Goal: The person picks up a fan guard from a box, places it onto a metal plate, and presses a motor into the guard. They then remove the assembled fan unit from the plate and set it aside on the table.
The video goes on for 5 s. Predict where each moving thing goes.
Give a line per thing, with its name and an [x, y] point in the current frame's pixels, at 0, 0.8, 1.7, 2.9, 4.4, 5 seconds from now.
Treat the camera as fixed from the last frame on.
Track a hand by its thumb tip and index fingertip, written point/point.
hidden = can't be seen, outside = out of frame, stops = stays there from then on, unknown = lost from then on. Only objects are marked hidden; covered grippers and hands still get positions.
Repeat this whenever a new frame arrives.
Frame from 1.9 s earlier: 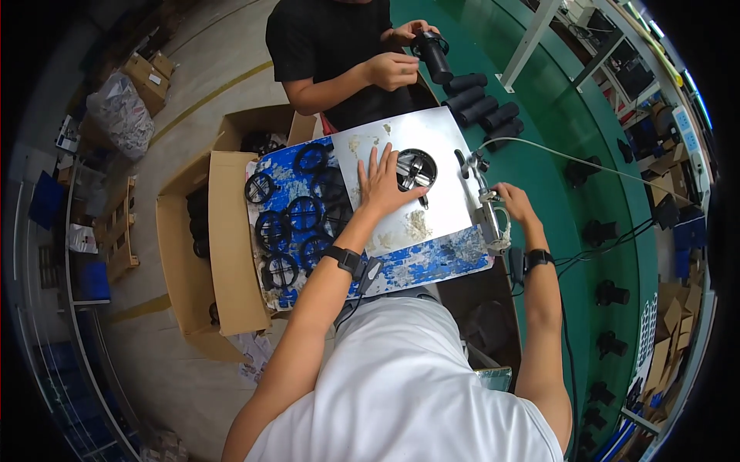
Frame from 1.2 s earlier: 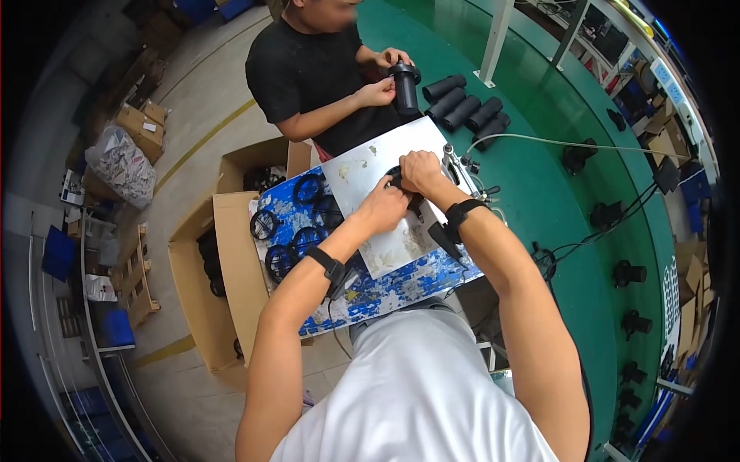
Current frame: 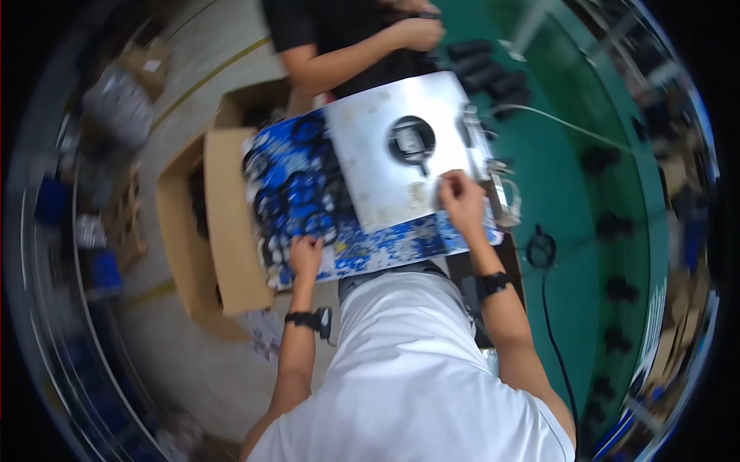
black round fan guard: [313, 228] [426, 195] [426, 179] [406, 185] [407, 196] [408, 191]
left hand: [320, 240]/[313, 244] [381, 202]/[373, 182] [409, 191]/[408, 183] [404, 188]/[394, 179] [407, 197]/[394, 180] [407, 193]/[395, 177]
right hand: [444, 181]/[444, 178] [424, 191]/[426, 184] [432, 181]/[432, 169] [414, 187]/[419, 172] [415, 198]/[417, 183] [416, 194]/[419, 179]

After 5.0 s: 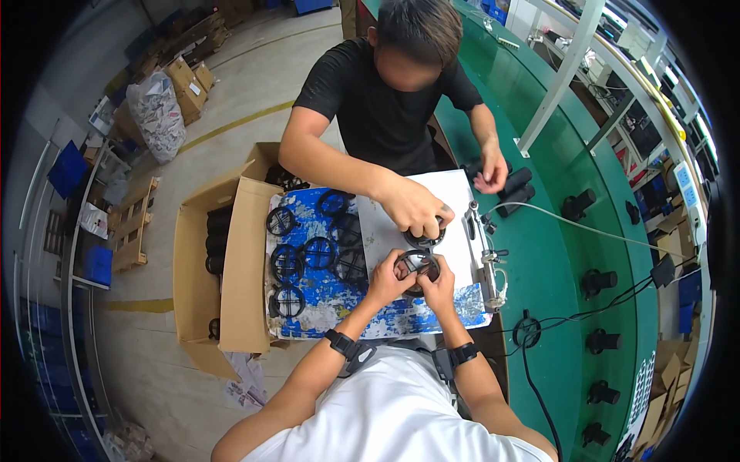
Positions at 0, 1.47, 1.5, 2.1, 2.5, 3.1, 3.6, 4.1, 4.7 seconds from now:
black round fan guard: [416, 271] [417, 268] [416, 270] [417, 271] [425, 233] [425, 226] stops
left hand: [415, 273]/[407, 258] [416, 270]/[404, 262] [416, 270]/[405, 262] [416, 271]/[406, 264] [423, 237]/[420, 216] [416, 223]/[414, 207] [419, 224]/[411, 205] [418, 233]/[407, 208] [415, 231]/[409, 207]
right hand: [422, 275]/[427, 262] [421, 272]/[426, 259] [421, 272]/[426, 259] [421, 274]/[426, 261] [429, 237]/[436, 220] [430, 228]/[433, 207] [431, 221]/[437, 204] [428, 220]/[431, 204] [437, 221]/[434, 205]

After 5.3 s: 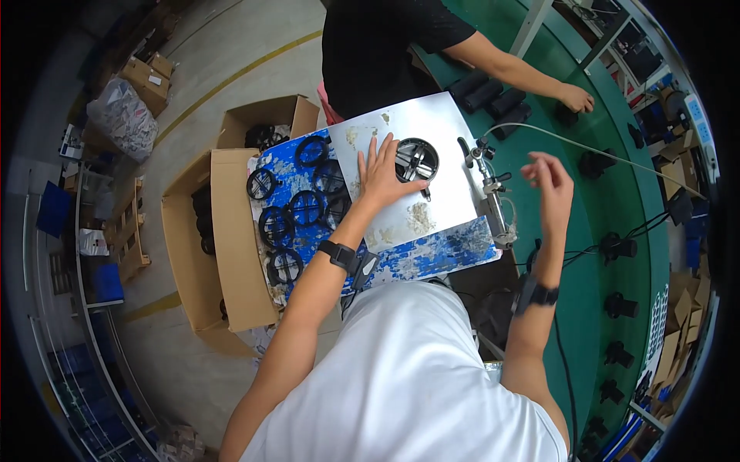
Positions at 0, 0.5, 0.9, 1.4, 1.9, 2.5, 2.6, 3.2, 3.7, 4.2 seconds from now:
left hand: [425, 190]/[393, 142] [419, 187]/[403, 149] [419, 188]/[418, 169] [423, 187]/[421, 173] [427, 185]/[426, 172] [418, 183]/[421, 177] [415, 185]/[419, 182] [332, 244]/[334, 231] [333, 252]/[334, 238] [309, 251]/[309, 240]
right hand: [528, 166]/[519, 160] [503, 163]/[507, 167] [432, 160]/[422, 151] [454, 175]/[440, 170] [449, 179]/[443, 161] [434, 147]/[435, 142] [433, 148]/[434, 142] [436, 225]/[438, 215] [425, 230]/[428, 222] [426, 232]/[426, 224]

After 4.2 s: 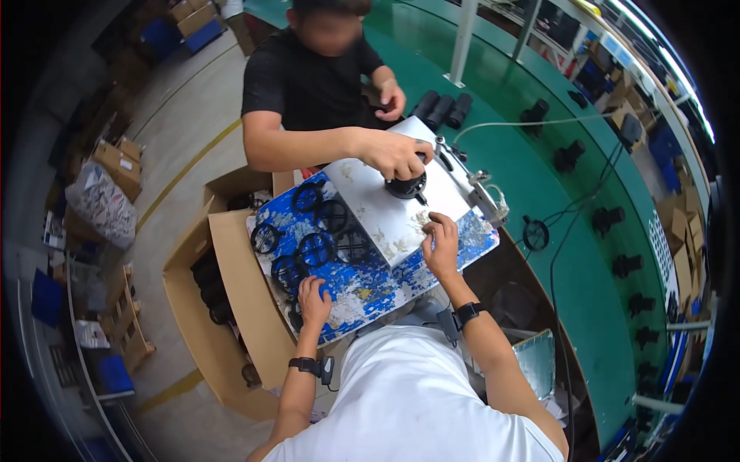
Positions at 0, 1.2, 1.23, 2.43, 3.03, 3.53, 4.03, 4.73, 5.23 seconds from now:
black round fan guard: [301, 314] [306, 309] [307, 308] [435, 254] [404, 252] [406, 250] [406, 218] [408, 178] [405, 180]
left hand: [326, 293]/[322, 282] [325, 316]/[310, 301] [325, 316]/[310, 302] [418, 262]/[420, 246] [373, 241]/[403, 238] [383, 239]/[395, 242] [406, 218]/[397, 197] [412, 187]/[390, 161] [417, 196]/[386, 164]
right hand: [430, 237]/[429, 230] [429, 236]/[428, 231] [429, 236]/[428, 231] [447, 252]/[457, 234] [429, 279]/[412, 262] [409, 253]/[410, 239] [410, 222]/[415, 208] [419, 167]/[416, 159] [492, 144]/[487, 145]

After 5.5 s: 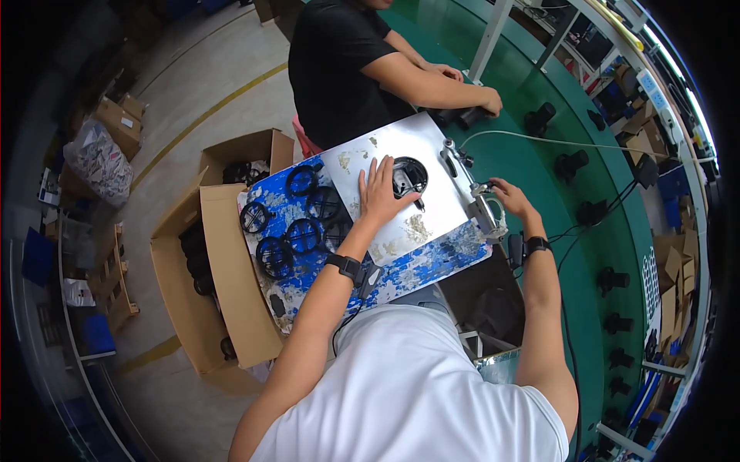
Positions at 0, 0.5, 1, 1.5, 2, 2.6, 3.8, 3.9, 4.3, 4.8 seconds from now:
left hand: [417, 197]/[390, 159] [410, 204]/[411, 187] [412, 195]/[410, 191] [333, 274]/[334, 271] [331, 274]/[335, 280] [330, 274]/[334, 280] [330, 273]/[334, 280] [331, 273]/[334, 280] [330, 270]/[334, 280] [298, 243]/[325, 255]
right hand: [494, 188]/[491, 181] [413, 167]/[418, 154] [415, 157]/[418, 150] [448, 188]/[447, 190] [447, 189]/[442, 200] [438, 189]/[441, 202] [432, 191]/[438, 202] [432, 191]/[438, 202] [432, 190]/[437, 201] [448, 189]/[442, 200]

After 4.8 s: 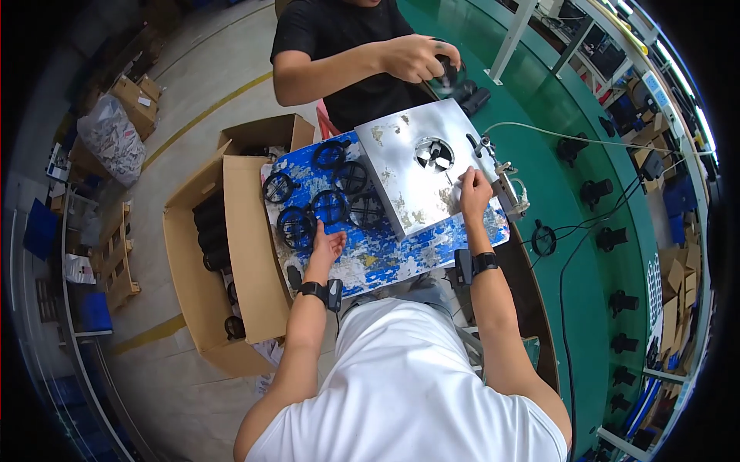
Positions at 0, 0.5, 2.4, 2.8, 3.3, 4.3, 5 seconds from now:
black round fan guard: [328, 207] [330, 205] [507, 198] [455, 184] [440, 162] [432, 159] [434, 158]
left hand: [317, 219]/[343, 233] [333, 218]/[343, 229] [494, 178]/[495, 188] [453, 188]/[441, 171] [431, 169]/[423, 147] [443, 177]/[417, 140] [441, 184]/[436, 165]
right hand: [472, 169]/[465, 181] [457, 212]/[449, 227] [508, 204]/[514, 187] [461, 185]/[466, 172] [442, 169]/[449, 152] [502, 141]/[498, 138] [470, 138]/[473, 138]

